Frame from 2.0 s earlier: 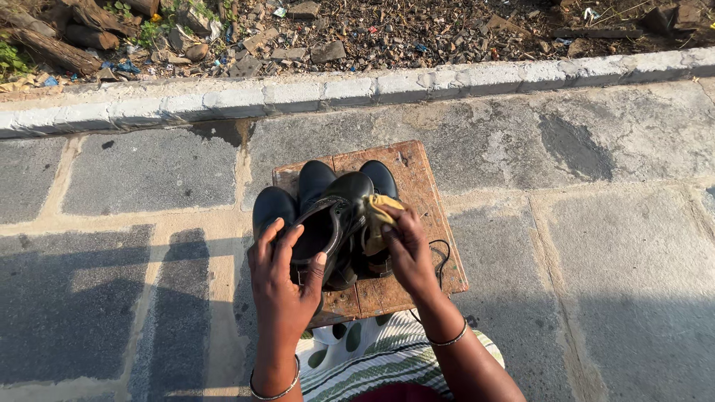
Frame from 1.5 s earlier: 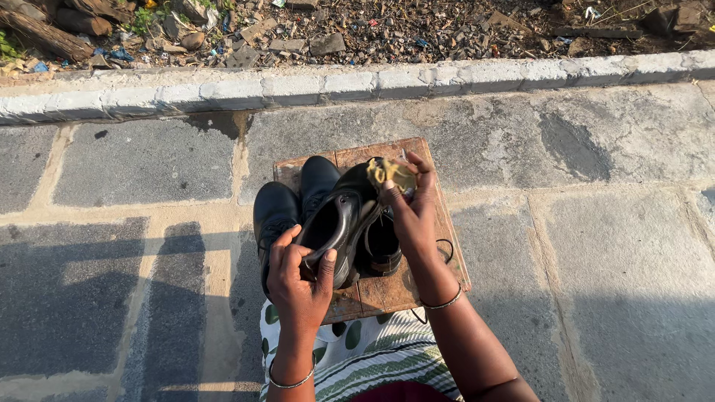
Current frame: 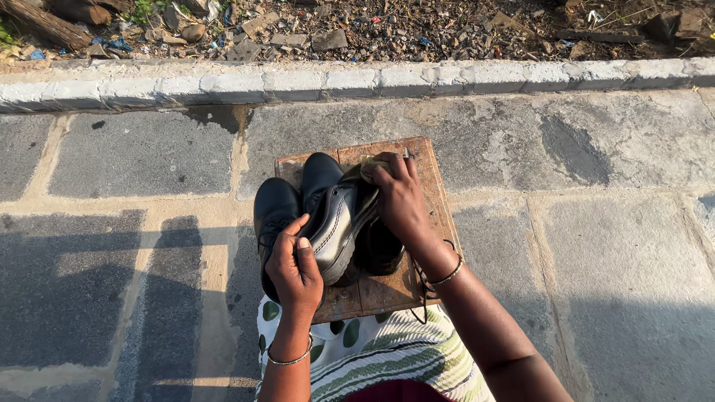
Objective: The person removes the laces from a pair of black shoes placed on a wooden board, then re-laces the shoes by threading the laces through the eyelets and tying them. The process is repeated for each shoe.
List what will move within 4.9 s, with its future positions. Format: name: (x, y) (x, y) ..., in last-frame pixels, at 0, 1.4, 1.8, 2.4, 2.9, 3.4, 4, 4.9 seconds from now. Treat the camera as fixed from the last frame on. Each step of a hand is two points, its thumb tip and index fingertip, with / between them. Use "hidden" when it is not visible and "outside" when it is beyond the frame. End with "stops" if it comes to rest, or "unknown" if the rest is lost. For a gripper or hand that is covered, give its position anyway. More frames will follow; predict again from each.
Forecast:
black leather shoe without laces: (343, 221) (320, 226) (327, 208) (328, 201) (330, 223) (329, 223) (329, 206) (316, 229)
yellow polishing cloth: (374, 170) (314, 200) (274, 281) (292, 236) (337, 170) (342, 162) (288, 266) (447, 263)
left hand: (302, 238)/(307, 227) (274, 231)/(295, 217) (263, 231)/(295, 216) (265, 232)/(294, 225) (288, 233)/(305, 220) (287, 233)/(302, 218) (278, 230)/(301, 218) (237, 253)/(258, 235)
right hand: (377, 194)/(361, 170) (339, 220)/(318, 197) (306, 289)/(281, 286) (317, 248)/(302, 237) (358, 175)/(327, 165) (362, 166)/(334, 161) (317, 274)/(288, 273) (448, 252)/(443, 237)

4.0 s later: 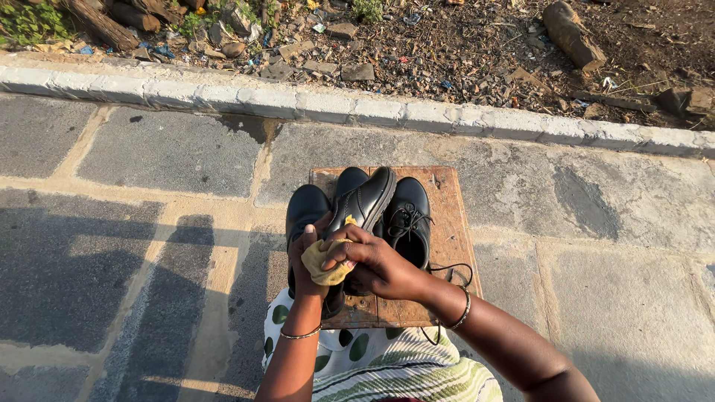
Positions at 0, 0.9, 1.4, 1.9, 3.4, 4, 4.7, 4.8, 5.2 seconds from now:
black leather shoe without laces: (360, 212) (351, 231) (368, 230) (392, 218) (352, 227) (327, 221) stops
yellow polishing cloth: (326, 259) (479, 274) (412, 294) (355, 248) (401, 249) (333, 242) (343, 235) (329, 242) (347, 240)
left hand: (309, 229)/(332, 220) (275, 243)/(295, 229) (305, 260)/(343, 222) (336, 277)/(368, 241) (262, 267)/(326, 219) (288, 258)/(306, 243) (292, 258)/(306, 244) (289, 258)/(308, 246) (290, 258)/(305, 240)
right hand: (351, 272)/(327, 266) (480, 264)/(476, 249) (434, 284)/(434, 269) (356, 268)/(360, 229) (423, 262)/(414, 246) (330, 278)/(317, 253) (338, 266)/(332, 239) (319, 283)/(309, 252) (351, 262)/(342, 242)

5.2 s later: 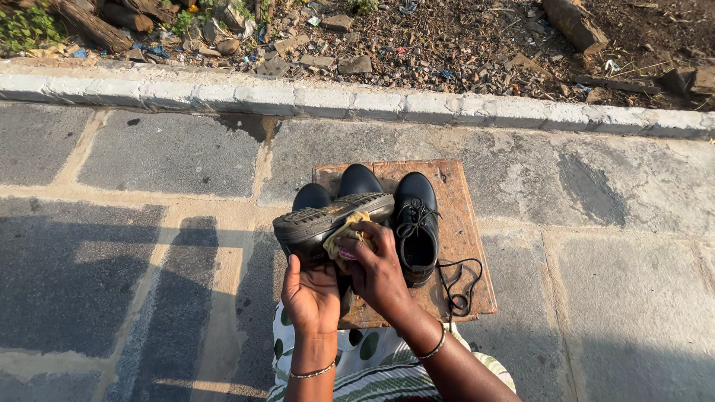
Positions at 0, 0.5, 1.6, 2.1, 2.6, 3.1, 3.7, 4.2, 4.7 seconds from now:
black leather shoe without laces: (330, 223) (356, 222) (380, 208) (384, 213) (394, 207) (388, 220) (380, 234) (385, 232) (391, 232)
yellow polishing cloth: (347, 238) (450, 225) (374, 231) (410, 187) (368, 237) (480, 175) (386, 224) (437, 187) (430, 195)
left hand: (290, 257)/(305, 239) (314, 236)/(331, 216) (389, 254)/(338, 222) (388, 253)/(357, 221) (385, 257)/(365, 227) (365, 248)/(354, 217) (359, 253)/(350, 216) (360, 255)/(352, 218) (366, 257)/(360, 221)
right hand: (352, 260)/(342, 240) (465, 226)/(463, 214) (365, 251)/(367, 228) (419, 192)/(421, 171) (364, 261)/(354, 233) (502, 163)/(491, 148) (387, 245)/(368, 225) (438, 204)/(435, 179) (443, 203)/(425, 187)

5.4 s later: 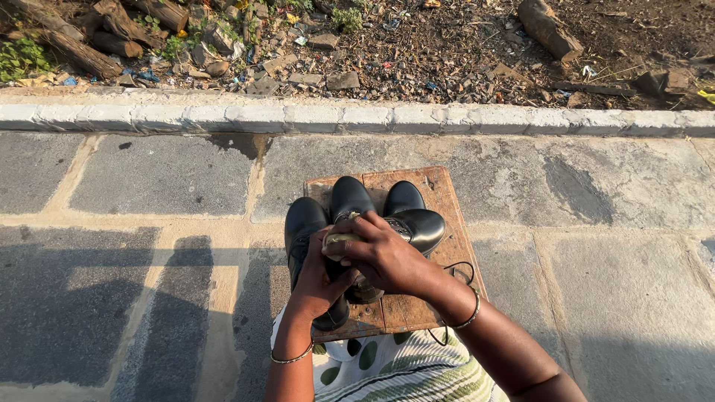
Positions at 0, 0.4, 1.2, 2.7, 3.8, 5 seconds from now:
black leather shoe without laces: (391, 232) (385, 238) (380, 241) (375, 244) (382, 238) (377, 241)
yellow polishing cloth: (338, 240) (363, 255) (442, 210) (415, 213) (362, 268) (436, 229)
right hand: (357, 265)/(328, 248) (376, 283)/(348, 269) (444, 220)/(437, 207) (420, 232)/(415, 211) (360, 291)/(353, 276) (442, 242)/(433, 227)

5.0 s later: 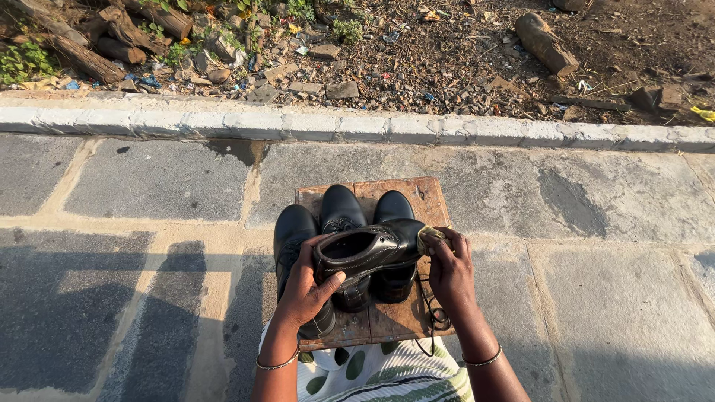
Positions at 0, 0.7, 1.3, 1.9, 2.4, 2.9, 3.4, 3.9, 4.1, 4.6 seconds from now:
black leather shoe without laces: (369, 249) (376, 243) (372, 246) (373, 253) (374, 252) (378, 239) (395, 244) (384, 239) (383, 242) (385, 237)
yellow polishing cloth: (429, 238) (431, 243) (431, 250) (418, 250) (411, 251) (429, 281) (336, 236) (363, 258) (391, 274) (382, 258)
left hand: (344, 273)/(331, 236) (405, 267)/(389, 251) (394, 260)/(387, 235) (404, 302)/(391, 286) (378, 264)/(341, 236) (366, 254)/(358, 254) (353, 254)/(341, 235) (348, 269)/(340, 243) (346, 263)/(342, 237) (353, 249)/(354, 236)
right hand: (434, 251)/(426, 236) (433, 259)/(426, 241) (436, 260)/(429, 245) (409, 272)/(408, 252) (408, 272)/(406, 253) (431, 285)/(433, 265) (342, 260)/(328, 234) (372, 281)/(358, 257) (402, 289)/(390, 267) (396, 278)/(388, 249)

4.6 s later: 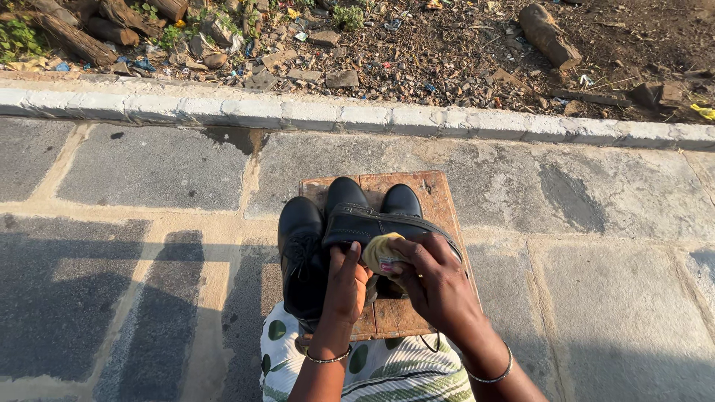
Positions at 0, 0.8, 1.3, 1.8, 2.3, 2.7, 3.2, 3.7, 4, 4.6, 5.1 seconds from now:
black leather shoe without laces: (385, 231) (384, 235) (384, 227) (389, 226) (374, 238) (380, 241) (379, 233) (367, 242) stops
yellow polishing cloth: (384, 254) (439, 267) (425, 255) (471, 268) (399, 240) (420, 236) (363, 249) (392, 237) (414, 232) (364, 247) (440, 224)
left hand: (353, 243)/(355, 230) (351, 242)/(353, 229) (380, 225)/(383, 220) (380, 233)/(385, 222) (397, 260)/(406, 257) (398, 261)/(406, 253) (378, 265)/(393, 255) (393, 268)/(400, 264) (393, 261)/(403, 262) (386, 273)/(394, 264) (382, 252)/(390, 259)
right hand: (398, 274)/(391, 244) (458, 289)/(445, 260) (419, 271)/(424, 251) (469, 267)/(480, 255) (412, 263)/(397, 234) (432, 249)/(425, 227) (371, 281)/(360, 247) (405, 257)/(395, 231) (409, 255)/(417, 224) (377, 274)/(363, 251) (444, 239)/(438, 219)

